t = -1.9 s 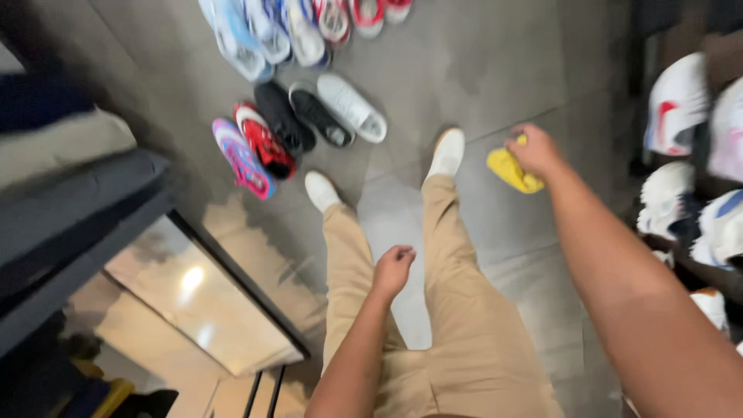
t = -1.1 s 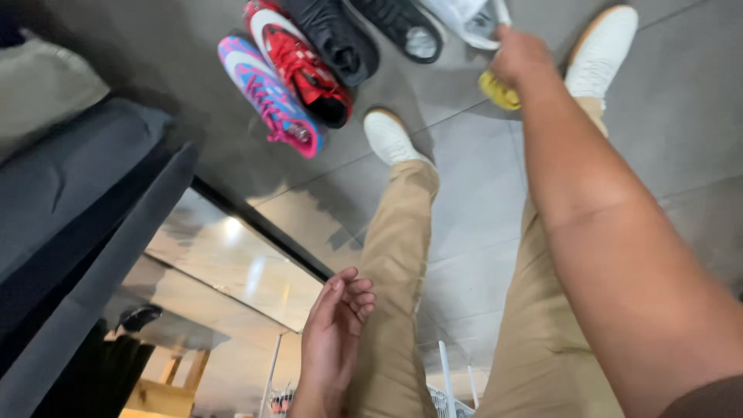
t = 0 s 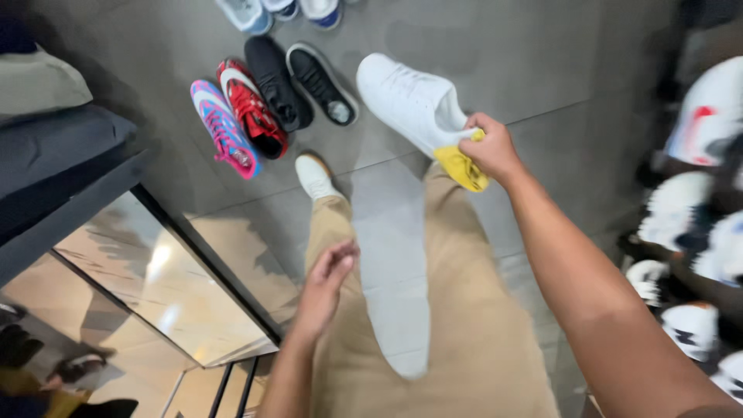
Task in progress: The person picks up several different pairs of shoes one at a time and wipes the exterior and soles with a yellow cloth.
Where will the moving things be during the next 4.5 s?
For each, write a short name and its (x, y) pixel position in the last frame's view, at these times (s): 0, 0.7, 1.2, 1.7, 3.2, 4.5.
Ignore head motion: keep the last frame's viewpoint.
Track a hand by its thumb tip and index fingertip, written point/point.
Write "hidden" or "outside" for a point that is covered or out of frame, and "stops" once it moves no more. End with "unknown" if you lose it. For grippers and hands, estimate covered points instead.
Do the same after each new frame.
yellow cloth: (463, 166) outside outside outside outside outside
plain white sneaker: (412, 104) outside outside hidden hidden hidden
left hand: (353, 264)/(352, 248) outside/(698, 205) outside outside unknown
right hand: (466, 148)/(463, 137) outside outside outside outside outside

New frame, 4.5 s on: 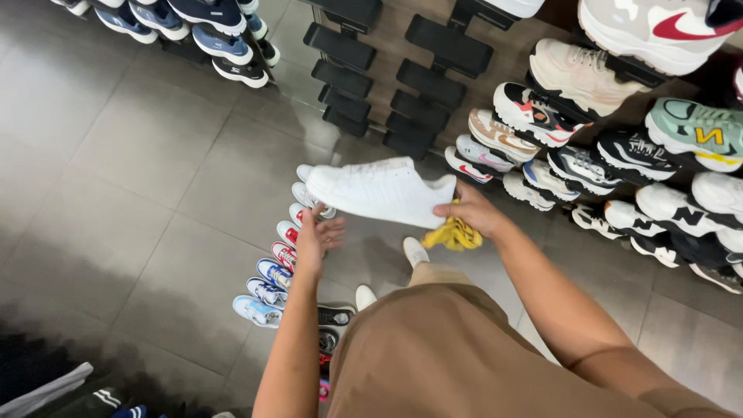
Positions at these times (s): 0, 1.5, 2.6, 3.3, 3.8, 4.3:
yellow cloth: (454, 235) (489, 88) (499, 257) (524, 385) (515, 404) outside
plain white sneaker: (381, 192) (492, 10) (465, 50) (465, 50) (465, 50) hidden
left hand: (304, 213)/(326, 208) (365, 331)/(362, 336) (343, 361)/(348, 363) (333, 394)/(330, 400) (337, 352)/(336, 354) (355, 369)/(355, 371)
right hand: (434, 221)/(434, 193) (486, 71)/(500, 47) (491, 236)/(494, 235) (509, 365)/(515, 364) (506, 381)/(507, 379) (510, 401)/(510, 401)

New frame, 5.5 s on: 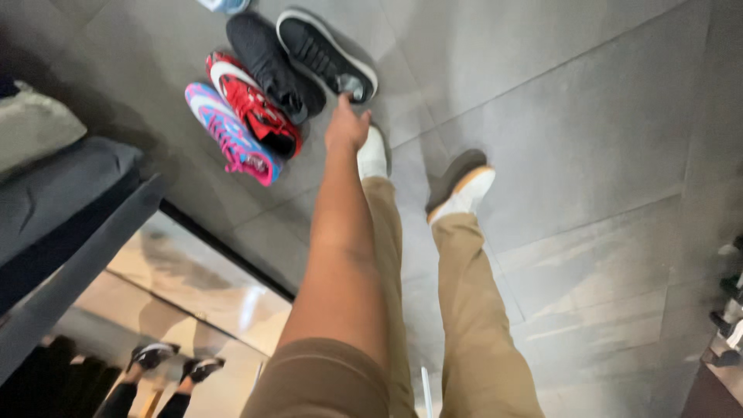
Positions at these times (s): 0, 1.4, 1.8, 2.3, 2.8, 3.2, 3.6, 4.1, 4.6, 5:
black sneaker with white sole: (327, 56) outside outside outside outside outside outside hidden hidden hidden
left hand: (368, 117)/(352, 102) outside outside unknown

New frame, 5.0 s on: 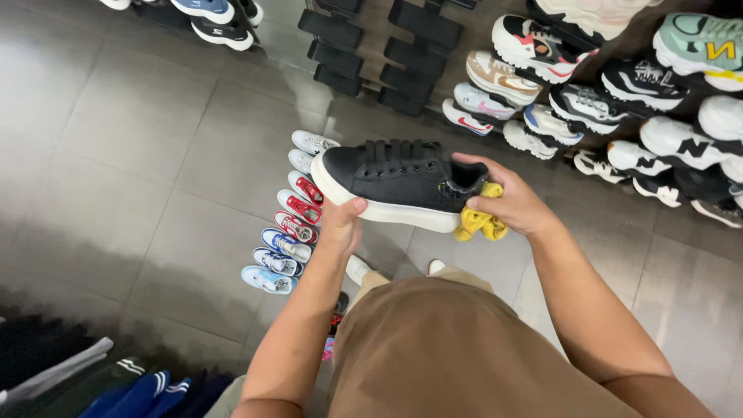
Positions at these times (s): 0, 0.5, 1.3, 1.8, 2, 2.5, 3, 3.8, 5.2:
yellow cloth: (482, 217) (464, 181) (474, 61) (465, 50) (472, 48) (491, 189) (436, 255) (496, 296) (493, 201)
black sneaker with white sole: (397, 183) (406, 144) (433, 43) (421, 34) (429, 30) (443, 29) hidden hidden hidden
left hand: (375, 205)/(351, 165) (330, 145)/(336, 139) (332, 270)/(332, 280) (349, 249)/(344, 255) (354, 268)/(350, 274) (346, 292)/(344, 290) (322, 393)/(324, 392) (355, 341)/(355, 340) (329, 320)/(327, 310)
right hand: (468, 212)/(462, 163) (446, 161)/(456, 147) (462, 41)/(473, 32) (451, 38)/(462, 45) (464, 34)/(477, 22) (483, 173)/(485, 175) (430, 255)/(428, 246) (474, 294)/(476, 283) (483, 210)/(495, 201)

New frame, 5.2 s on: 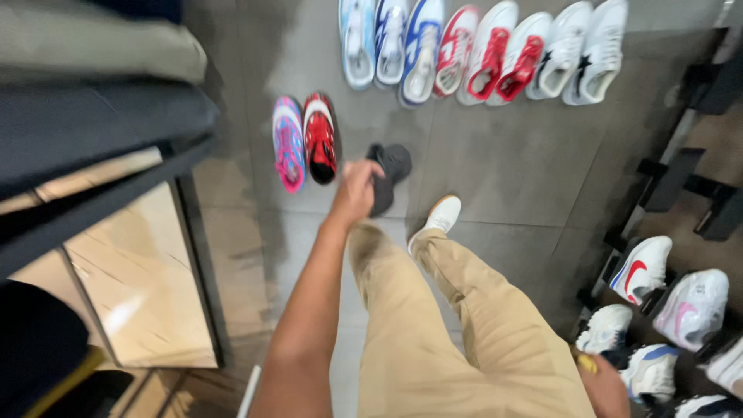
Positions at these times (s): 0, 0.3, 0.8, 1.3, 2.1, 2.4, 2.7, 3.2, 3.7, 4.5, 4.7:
yellow cloth: (587, 363) (581, 333) outside outside outside outside outside outside outside outside outside
dark grey knit sneaker: (387, 174) (516, 249) (570, 381) outside outside outside outside outside outside (651, 392) outside
left hand: (366, 189)/(383, 183) (449, 291)/(461, 302) (583, 389)/(604, 364) outside outside outside outside outside outside outside outside
right hand: (574, 355)/(581, 359) (604, 317)/(611, 288) outside outside outside outside outside outside outside outside outside

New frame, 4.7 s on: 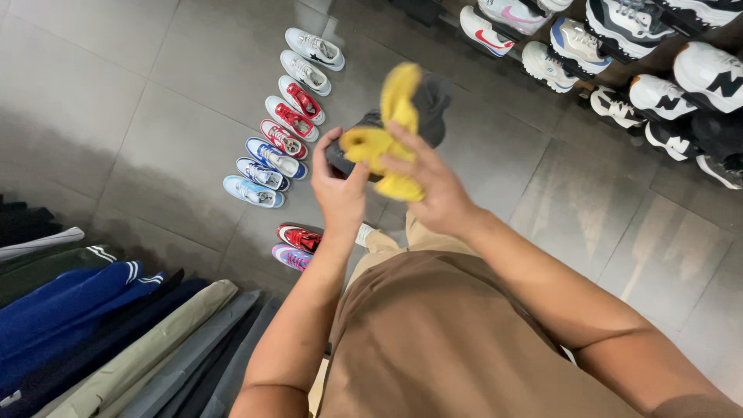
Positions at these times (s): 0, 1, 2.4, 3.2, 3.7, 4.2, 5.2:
yellow cloth: (388, 139) (494, 126) (475, 105) outside outside outside (361, 176)
dark grey knit sneaker: (401, 125) (398, 142) (423, 79) outside outside outside hidden
left hand: (367, 160)/(333, 137) (303, 148)/(342, 167) (374, 41)/(374, 57) outside outside outside (301, 270)/(301, 272)
right hand: (399, 178)/(393, 153) (492, 133)/(470, 144) (452, 111)/(462, 92) outside outside outside (366, 182)/(359, 174)

